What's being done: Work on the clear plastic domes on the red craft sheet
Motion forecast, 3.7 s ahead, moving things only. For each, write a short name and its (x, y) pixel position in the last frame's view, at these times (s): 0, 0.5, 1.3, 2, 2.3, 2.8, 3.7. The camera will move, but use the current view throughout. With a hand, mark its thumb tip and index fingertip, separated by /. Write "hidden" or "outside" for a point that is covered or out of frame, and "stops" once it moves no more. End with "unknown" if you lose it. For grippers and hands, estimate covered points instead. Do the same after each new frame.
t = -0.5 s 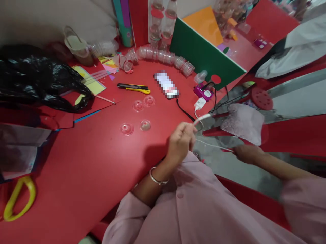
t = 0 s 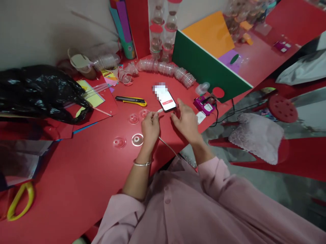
white charging cable: (172, 149) (188, 139) (181, 111) (173, 114) (172, 115) (172, 114) (180, 129)
left hand: (158, 113)/(159, 117) (164, 111)/(163, 110) (158, 100)/(166, 98) (159, 102)/(165, 99) (159, 102)/(165, 99) (159, 103)/(165, 99) (160, 100)/(175, 99)
right hand: (172, 113)/(172, 104) (181, 101)/(174, 106) (177, 107)/(173, 111) (174, 114)/(171, 118) (173, 112)/(170, 119) (172, 111)/(169, 116) (169, 110)/(171, 116)

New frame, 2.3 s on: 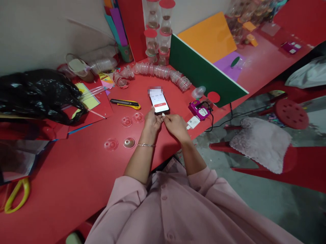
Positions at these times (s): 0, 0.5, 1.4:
white charging cable: (165, 119) (165, 118) (171, 134)
left hand: (153, 106)/(159, 102) (153, 106)/(159, 103) (154, 104)/(169, 103)

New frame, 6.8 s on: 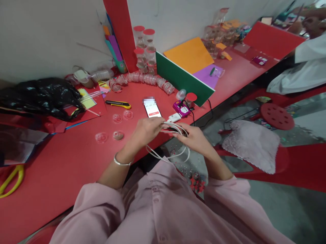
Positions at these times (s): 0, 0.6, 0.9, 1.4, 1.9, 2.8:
white charging cable: (172, 139) (170, 113) (165, 96) (155, 97) (167, 96) (166, 89)
left hand: (165, 124)/(163, 128) (163, 94)/(160, 100) (147, 84)/(148, 94) (148, 91)/(147, 93) (165, 97)/(164, 90) (163, 81)/(156, 77)
right hand: (173, 134)/(171, 125) (175, 99)/(172, 100) (155, 82)/(158, 86) (143, 85)/(146, 85) (168, 84)/(169, 84) (169, 85)/(173, 84)

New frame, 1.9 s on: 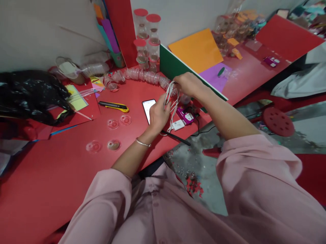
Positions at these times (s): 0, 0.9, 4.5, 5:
black smartphone with strap: (150, 111) (150, 111) (151, 118) (157, 112)
white charging cable: (171, 100) (169, 91) stops
left hand: (169, 102)/(167, 94) (166, 83)/(159, 77) (158, 111)/(140, 96) (163, 106)/(147, 95)
right hand: (173, 86)/(173, 86) (173, 85)/(177, 84) (153, 100)/(154, 100) (151, 94)/(154, 92)

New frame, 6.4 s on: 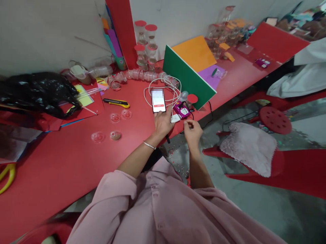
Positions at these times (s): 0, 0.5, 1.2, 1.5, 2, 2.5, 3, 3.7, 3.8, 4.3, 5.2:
clear dome with brown sand: (116, 136) (116, 136) (116, 136) (116, 136) (116, 136) (116, 136) (116, 136) (116, 136) (116, 136) (115, 134) (105, 129)
left hand: (174, 122)/(172, 105) (173, 122)/(172, 105) (177, 118)/(177, 102) (176, 121)/(173, 106) (176, 121)/(174, 108) (178, 122)/(174, 108) (179, 121)/(176, 107) (90, 135)/(95, 141) (84, 131)/(87, 131) (119, 136)/(114, 128) (110, 130)/(104, 124)
right hand: (187, 122)/(186, 120) (192, 120)/(195, 109) (192, 119)/(194, 110) (192, 119)/(194, 110) (192, 120)/(193, 112) (190, 120)/(192, 110) (190, 121)/(191, 110) (125, 119)/(129, 126) (117, 116)/(120, 114) (107, 119)/(108, 115) (103, 120)/(106, 114)

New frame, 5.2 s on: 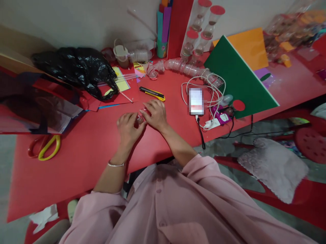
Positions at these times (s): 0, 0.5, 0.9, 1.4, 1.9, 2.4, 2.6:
yellow and black utility knife: (152, 94) (151, 94) (151, 93) (158, 86) stops
clear plastic dome: hidden (155, 109) (155, 109) (155, 109) (152, 106) (149, 103) (149, 102)
left hand: (145, 121)/(139, 115) (141, 120)/(135, 113) (139, 119)/(136, 114) (141, 119)/(135, 112) (137, 122)/(128, 112) (128, 121)/(123, 116) (126, 119)/(121, 114)
right hand: (141, 111)/(142, 104) (156, 100)/(156, 94) (155, 96)/(153, 91) (161, 84)/(162, 80) (139, 111)/(142, 97) (142, 107)/(145, 94) (142, 106)/(146, 95)

